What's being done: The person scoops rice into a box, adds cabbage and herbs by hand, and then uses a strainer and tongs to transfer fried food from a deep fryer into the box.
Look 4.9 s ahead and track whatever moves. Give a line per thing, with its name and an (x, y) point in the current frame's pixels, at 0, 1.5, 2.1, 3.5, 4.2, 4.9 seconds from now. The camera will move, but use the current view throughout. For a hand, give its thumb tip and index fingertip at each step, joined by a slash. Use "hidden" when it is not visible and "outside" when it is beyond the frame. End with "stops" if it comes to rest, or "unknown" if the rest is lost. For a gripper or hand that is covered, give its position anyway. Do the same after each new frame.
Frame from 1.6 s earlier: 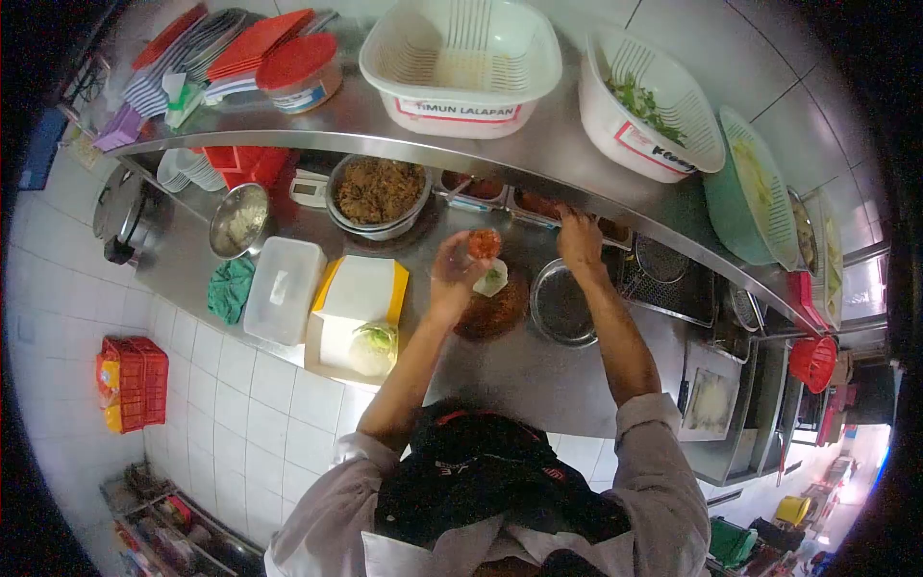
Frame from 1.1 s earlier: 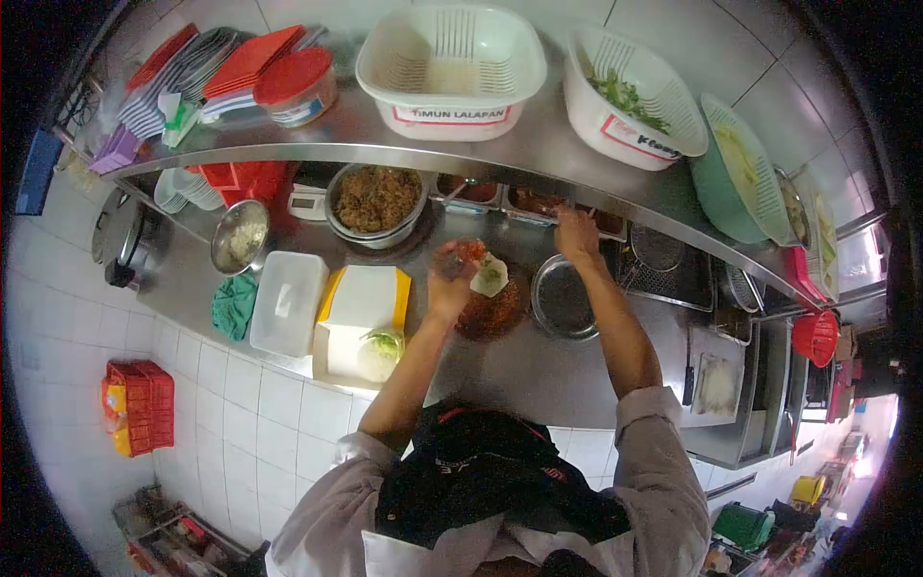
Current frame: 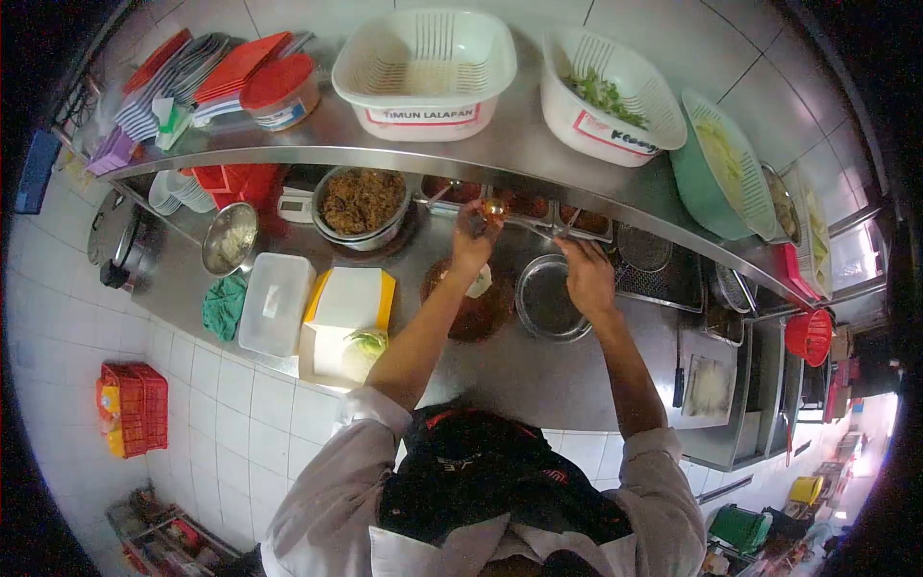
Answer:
small plastic cup of red sauce: (493, 211) (497, 397) (495, 396) (375, 379) (375, 379) hidden
left hand: (501, 225)/(485, 206) (499, 412)/(499, 381) (492, 395)/(484, 391) (362, 438)/(361, 435) (583, 497)/(583, 488) (638, 275)/(632, 260)
right hand: (576, 255)/(563, 240) (500, 398)/(509, 387) (504, 395)/(508, 390) (472, 472)/(474, 468) (596, 542)/(595, 540) (714, 535)/(710, 538)

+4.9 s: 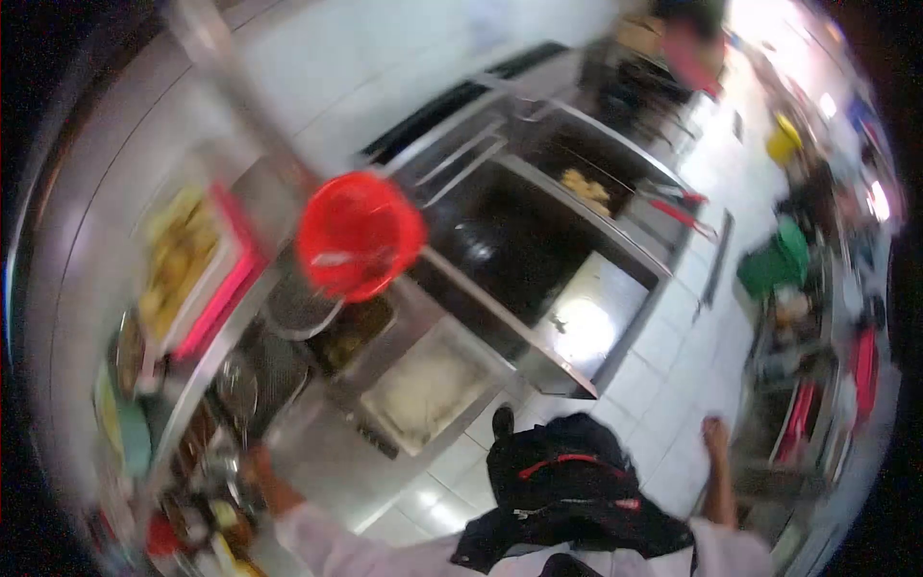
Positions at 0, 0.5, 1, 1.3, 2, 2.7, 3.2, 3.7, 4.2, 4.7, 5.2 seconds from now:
round metal strainer with wire handle: (236, 387) (249, 398) (549, 296) (619, 220) (645, 182) (645, 212) (603, 243) (581, 298) (586, 304) (582, 307) (570, 308)
wire fryer basket with red handle: (584, 182) (581, 183) (594, 168) (595, 150) (565, 135) (547, 182) (594, 146) (601, 167) (593, 181) (616, 143) (626, 135)
batch of golden fried food pieces: (584, 189) (584, 189) (596, 179) (599, 157) (587, 147) (623, 229) (586, 258) (567, 310) (576, 313) (573, 314) (561, 313)
left hand: (249, 424)/(235, 424) (325, 457)/(310, 445) (633, 400)/(631, 400) (663, 303)/(661, 311) (684, 257)/(683, 265) (681, 283)/(679, 291) (664, 328)/(665, 337) (647, 368)/(654, 379) (654, 365)/(659, 378) (648, 370)/(654, 384) (648, 376)/(646, 386)
right hand: (705, 419)/(707, 421) (668, 223)/(671, 226) (681, 227)/(681, 233) (697, 244)/(696, 246) (690, 234)/(687, 230) (690, 242)/(683, 231) (698, 236)/(692, 230) (683, 220)/(683, 221) (669, 221)/(670, 221) (708, 188)/(707, 190) (711, 158)/(707, 165)

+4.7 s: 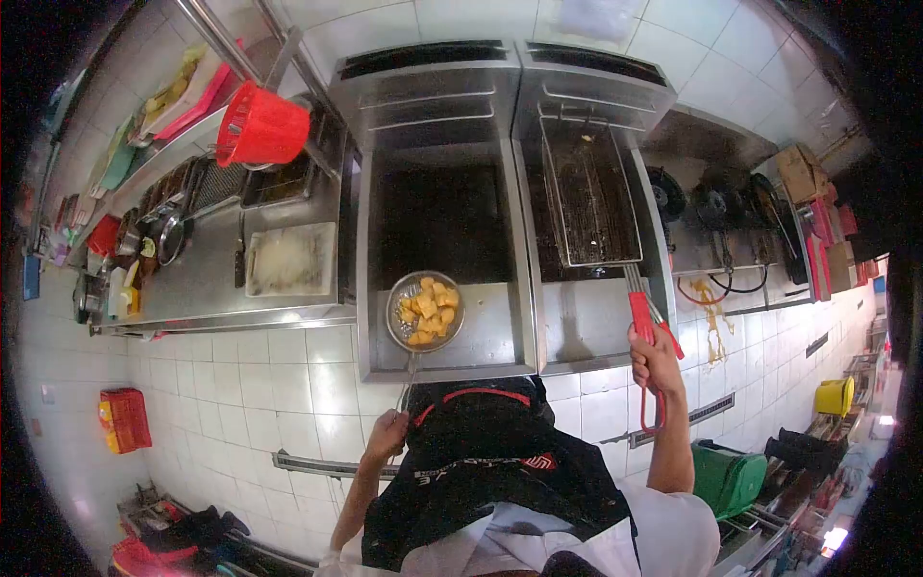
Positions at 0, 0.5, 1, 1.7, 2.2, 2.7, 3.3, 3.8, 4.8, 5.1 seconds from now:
round metal strainer with wire handle: (425, 310) (425, 303) (432, 309) (390, 313) (232, 205) (205, 180) stops
wire fryer basket with red handle: (591, 195) (612, 195) (593, 195) stops
metal tongs with red grips: (663, 326) (663, 326) (647, 303) (633, 363) (314, 353) (179, 199) (177, 189) stops
batch of golden fried food pieces: (428, 312) (427, 302) (436, 309) (393, 313) (233, 204) (205, 181) stops
left hand: (406, 411)/(402, 426) (412, 417)/(404, 422) (402, 411)/(399, 421) (310, 408)/(319, 410) (197, 299)/(200, 308) (156, 249)/(165, 245) (121, 329)/(124, 332) (123, 310)/(130, 312) (135, 277)/(139, 273) (139, 281)/(143, 278)
right hand: (631, 333)/(634, 335) (673, 307)/(666, 310) (652, 329)/(672, 320) (613, 386)/(626, 379) (325, 386)/(335, 383) (188, 212)/(206, 201) (183, 196)/(200, 194) (179, 204)/(194, 202) (185, 205)/(192, 212) (184, 197)/(188, 208)

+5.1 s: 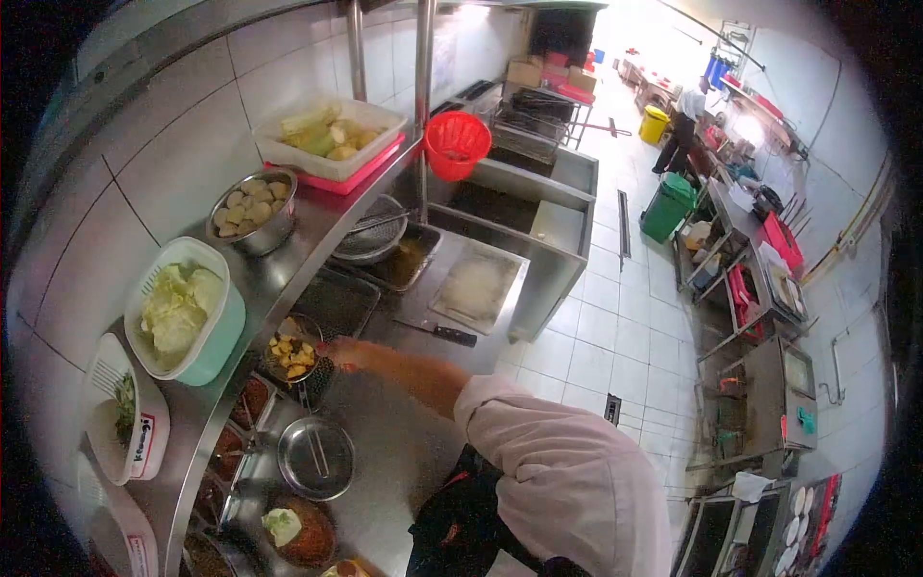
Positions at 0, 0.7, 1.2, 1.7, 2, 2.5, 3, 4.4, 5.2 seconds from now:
small plastic cup of red sauce: outside (362, 547) (373, 521) (371, 509) stops
metal tongs with red grips: (306, 346) (329, 351) (369, 509) (391, 510) (327, 355) (331, 352) (323, 360) (321, 340) (348, 427)
yellow and white takeaway box: (343, 571) outside outside (369, 571) (356, 566) (356, 566) (356, 566) (379, 555) (380, 555)
batch of golden fried food pieces: (293, 356) (293, 356) (293, 356) (293, 356) (293, 356) (293, 356) (293, 356) (293, 356) (415, 541)
left hand: (332, 557)/(325, 556) outside outside outside/(409, 573) outside (335, 463)/(320, 464) (302, 509)/(286, 514) outside/(409, 573) outside/(409, 568)
right hand: (315, 350)/(328, 363) (327, 349)/(344, 357) (405, 488)/(406, 482) (418, 497)/(400, 478) (356, 361)/(357, 339) (355, 353)/(358, 341) (350, 356)/(360, 359) (343, 349)/(347, 332) (392, 415)/(387, 405)

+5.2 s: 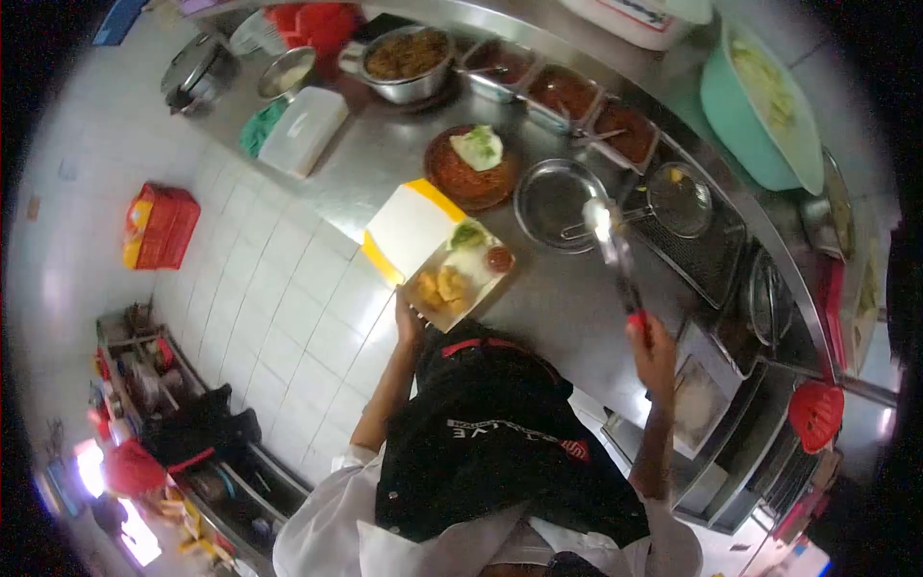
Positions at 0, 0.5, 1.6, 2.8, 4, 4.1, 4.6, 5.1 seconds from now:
small plastic cup of red sauce: (498, 260) (498, 259) (487, 266) (443, 287) (153, 208) (144, 209) (110, 228) (100, 241)
metal tongs with red grips: (619, 267) (489, 324) (614, 252) hidden hidden hidden hidden hidden
yellow and white takeaway box: (437, 255) (435, 251) (430, 258) (374, 252) (143, 229) (136, 231) (107, 252) (96, 266)
batch of golden fried food pieces: (441, 288) (441, 285) (429, 291) (440, 282) (179, 260) (167, 259) (126, 269) (137, 266)
left hand: (396, 286)/(413, 280) (393, 288)/(412, 277) (385, 288)/(413, 269) (348, 258)/(376, 256) (132, 259)/(141, 243) (126, 260)/(134, 244) (99, 265)/(105, 255) (96, 282)/(100, 276)
right hand: (630, 326)/(635, 318) (515, 354)/(530, 329) (630, 303)/(635, 301) (587, 206)/(609, 207) (146, 180)/(152, 189) (125, 145)/(127, 144) unknown

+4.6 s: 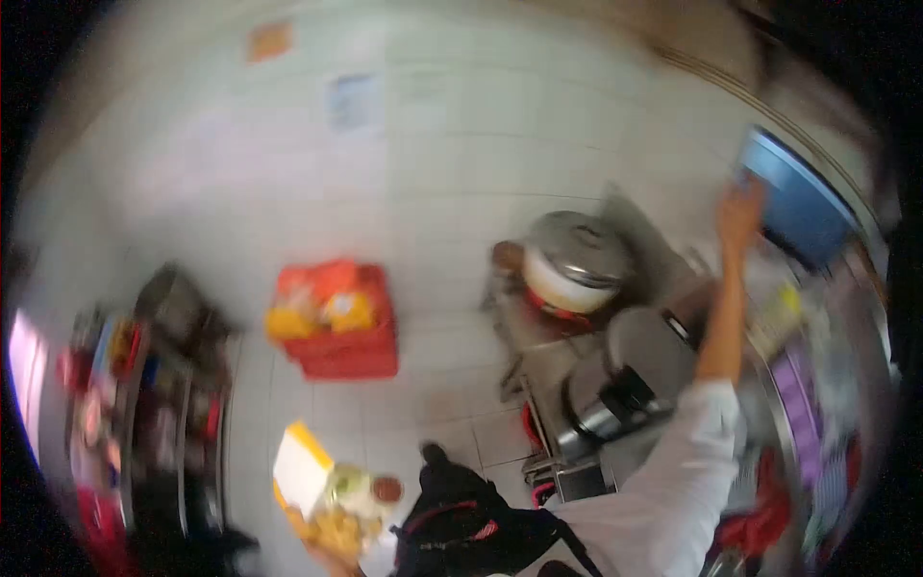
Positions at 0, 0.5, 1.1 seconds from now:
small plastic cup of red sauce: (385, 490) (302, 392) (154, 406)
yellow and white takeaway box: (329, 498) (259, 413) (134, 427)
batch of golden fried food pieces: (335, 531) (272, 440) (141, 447)
left hand: (292, 501)/(314, 485) (232, 444)/(245, 429) (119, 449)/(126, 442)
right hand: (722, 177)/(739, 167) (294, 365)/(291, 389) (147, 385)/(149, 405)

